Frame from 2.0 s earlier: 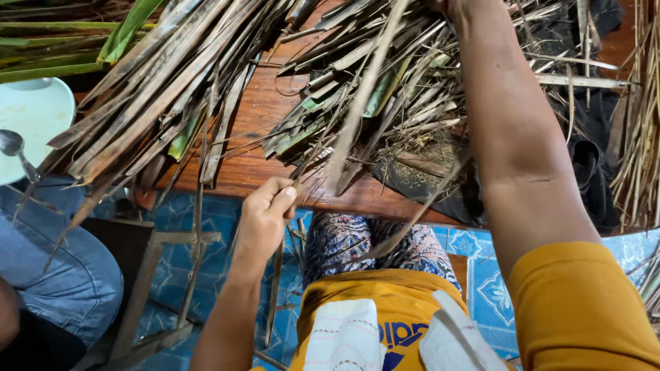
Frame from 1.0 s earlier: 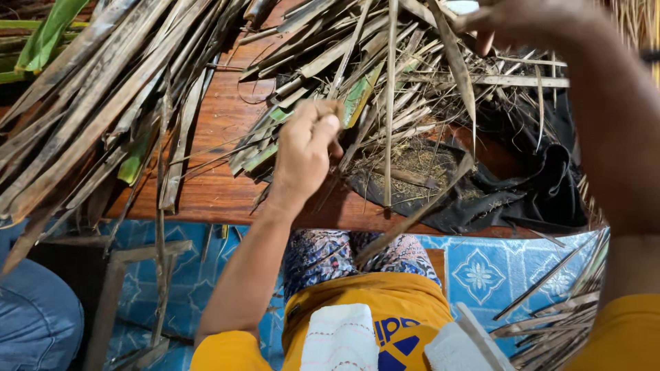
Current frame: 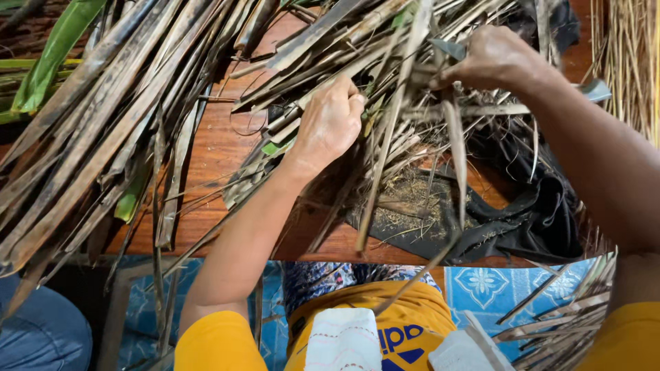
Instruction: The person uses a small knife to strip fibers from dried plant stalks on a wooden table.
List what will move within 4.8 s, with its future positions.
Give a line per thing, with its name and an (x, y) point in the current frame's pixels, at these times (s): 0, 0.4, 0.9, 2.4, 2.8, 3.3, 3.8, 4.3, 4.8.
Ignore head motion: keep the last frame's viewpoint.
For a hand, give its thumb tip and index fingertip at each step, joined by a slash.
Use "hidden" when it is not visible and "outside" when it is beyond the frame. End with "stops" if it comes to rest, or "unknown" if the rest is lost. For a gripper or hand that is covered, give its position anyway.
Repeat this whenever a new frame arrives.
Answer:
small knife: (505, 64) (543, 63) (528, 53) (400, 145) (395, 143) (395, 145) (394, 140) (393, 141) (436, 120)
thin palm leaf rib: (371, 88) hidden hidden (347, 94) (346, 90) (345, 88) (344, 91) (344, 91) (355, 90)
long brown dried leaf strip: (459, 170) (433, 137) (407, 154) stops
left hand: (354, 97)/(355, 106) outside/(358, 22) (294, 34)/(301, 51) (336, 96)/(341, 101) (333, 90)/(336, 95) (342, 96)/(344, 102) (338, 94)/(337, 101) (340, 103)/(340, 109) (340, 104)/(340, 106)
right hand: (436, 87)/(466, 85) outside outside (373, 118)/(354, 96) (370, 111)/(354, 89) (374, 113)/(354, 87) (371, 118)/(349, 87) (366, 119)/(347, 92) (419, 56)/(404, 35)

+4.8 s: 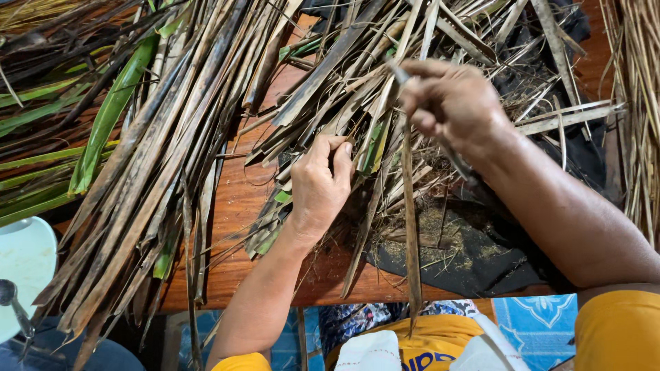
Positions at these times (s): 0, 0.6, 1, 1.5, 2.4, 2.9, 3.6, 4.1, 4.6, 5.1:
small knife: (443, 144) (415, 175) (453, 150) (438, 162) (456, 140) (416, 181) (414, 177) (409, 178) (460, 130) (445, 147)
thin palm leaf rib: (356, 129) (352, 137) (355, 127) (359, 123) (358, 128) (359, 153) (355, 153) (352, 147) (356, 131) (361, 143)
left hand: (343, 144)/(343, 146) (345, 148)/(353, 149) (337, 144)/(341, 146) (339, 145)/(340, 144) (345, 148)/(350, 151) (350, 160)/(353, 163) (346, 158)/(352, 164) (341, 152)/(352, 156) (338, 151)/(344, 156) (335, 172)/(354, 158)
right hand: (414, 86)/(396, 68) (380, 129)/(365, 121) (417, 80)/(402, 72) (401, 98)/(389, 92) (418, 82)/(406, 73) (374, 151)/(357, 144) (375, 148)/(360, 141) (367, 144)/(348, 141) (443, 56)/(425, 46) (418, 80)/(401, 72)

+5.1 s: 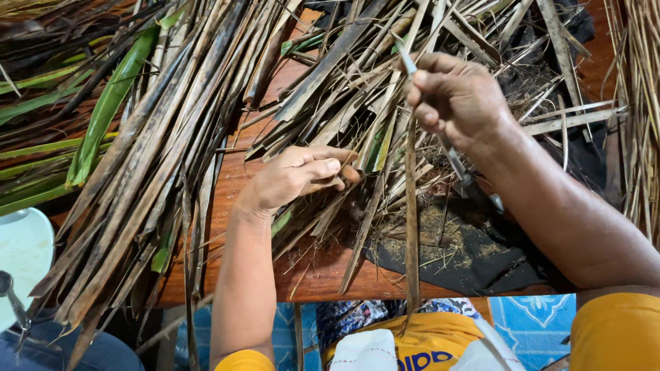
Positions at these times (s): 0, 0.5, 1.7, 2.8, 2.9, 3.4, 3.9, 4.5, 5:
small knife: (447, 144) (424, 160) (427, 160) (394, 226) (382, 233) (401, 193) (453, 162) (437, 164) (390, 243)
thin palm leaf rib: (363, 139) (357, 166) (346, 195) (326, 198) (328, 199) (343, 210) (333, 214) (340, 227) (336, 225)
left hand: (337, 167)/(355, 155) (327, 197)/(350, 171) (331, 222)/(342, 215) (321, 219)/(324, 214) (325, 222)/(327, 216) (340, 232)/(342, 229) (330, 243)/(335, 242) (328, 258)/(334, 260) (330, 242)/(339, 244)
right hand: (421, 77)/(405, 69) (393, 109)/(380, 103) (390, 119)/(381, 126) (354, 215)/(334, 212) (344, 225)/(324, 218) (362, 170)/(349, 174) (405, 109)/(389, 106) (391, 117)/(381, 124) (349, 241)/(330, 240)

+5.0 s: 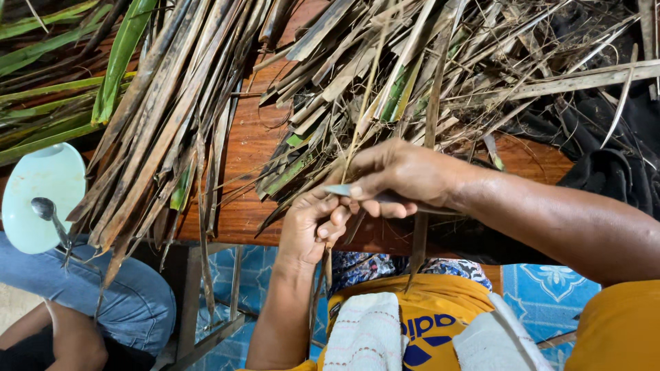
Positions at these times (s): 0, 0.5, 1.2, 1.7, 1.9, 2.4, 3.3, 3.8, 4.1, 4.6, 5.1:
small knife: (397, 199) (459, 123) (472, 105) (400, 182) (436, 129) (479, 90) (399, 191) (426, 122) (424, 106) (403, 177) (426, 142)
thin palm leaf rib: (344, 177) (350, 183) (342, 186) (349, 162) (354, 170) (325, 169) (346, 175) (353, 187) (348, 194) (329, 181) (355, 187)
left hand: (339, 195)/(348, 198) (340, 212)/(347, 217) (323, 221)/(329, 220) (341, 172)/(348, 178) (342, 189)/(351, 191) (322, 191)/(333, 195) (343, 187)/(352, 189) (343, 212)/(348, 219) (335, 224)/(344, 237) (326, 196)/(333, 200) (348, 209)/(357, 218)
right hand: (355, 193)/(337, 192) (406, 71)/(387, 77) (433, 44)/(431, 41) (358, 164)/(353, 167) (390, 92)/(381, 102) (421, 35)/(432, 0) (356, 179)/(337, 186) (387, 99)/(381, 108) (387, 74)/(386, 93) (360, 165)/(337, 149) (375, 110)/(363, 121)

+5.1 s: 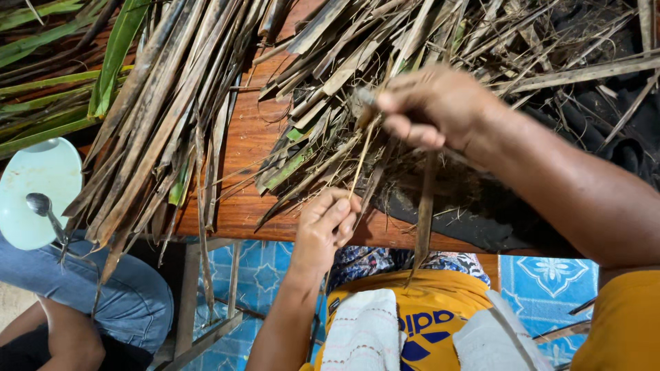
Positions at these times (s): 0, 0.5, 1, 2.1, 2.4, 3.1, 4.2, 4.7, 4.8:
small knife: (428, 134) (492, 84) (391, 188) (391, 183) (394, 172) (408, 156) (429, 117) (396, 177) (406, 163)
thin palm leaf rib: (356, 180) (329, 200) (343, 172) (334, 171) (344, 171) (330, 176) (321, 191) (346, 177) (346, 180)
left hand: (349, 203)/(358, 211) (320, 223)/(332, 239) (342, 184)/(352, 189) (331, 184)/(341, 188) (342, 184)/(352, 191) (327, 193)/(341, 192) (319, 206)/(333, 212) (343, 185)/(355, 192) (341, 193)/(356, 200)
right hand: (376, 101)/(364, 114) (452, 12)/(440, 17) (344, 176)/(342, 184) (353, 176)/(323, 162) (354, 158)/(344, 171) (365, 136)/(349, 146) (384, 82)/(371, 94) (358, 162)/(352, 174) (363, 139)/(358, 154)

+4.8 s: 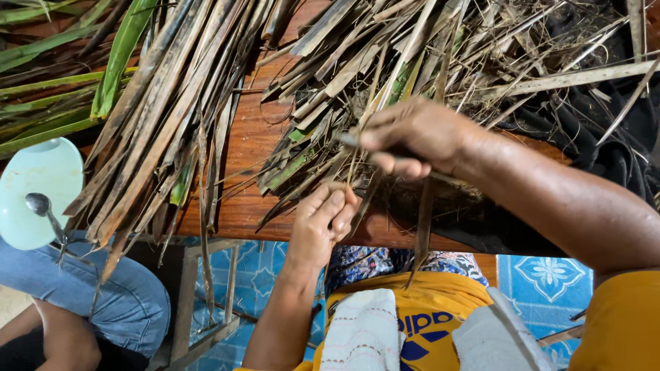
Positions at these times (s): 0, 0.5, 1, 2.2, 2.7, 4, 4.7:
small knife: (407, 163) (454, 113) (392, 188) (448, 103) (466, 97) (427, 132) (432, 129)
thin palm leaf rib: (349, 180) (327, 198) (348, 180) (356, 173) (457, 183) (362, 136) (362, 127)
left hand: (343, 193)/(357, 200) (321, 212)/(338, 219) (345, 198)/(352, 201) (328, 193)/(339, 173) (540, 197)/(546, 206) (351, 164)/(351, 138) (335, 174)/(351, 175)
right hand: (366, 140)/(360, 154) (405, 65)/(394, 80) (355, 183)/(349, 194) (410, 44)/(387, 57) (441, 41)/(425, 32) (382, 94)/(361, 98) (380, 96)/(389, 118)

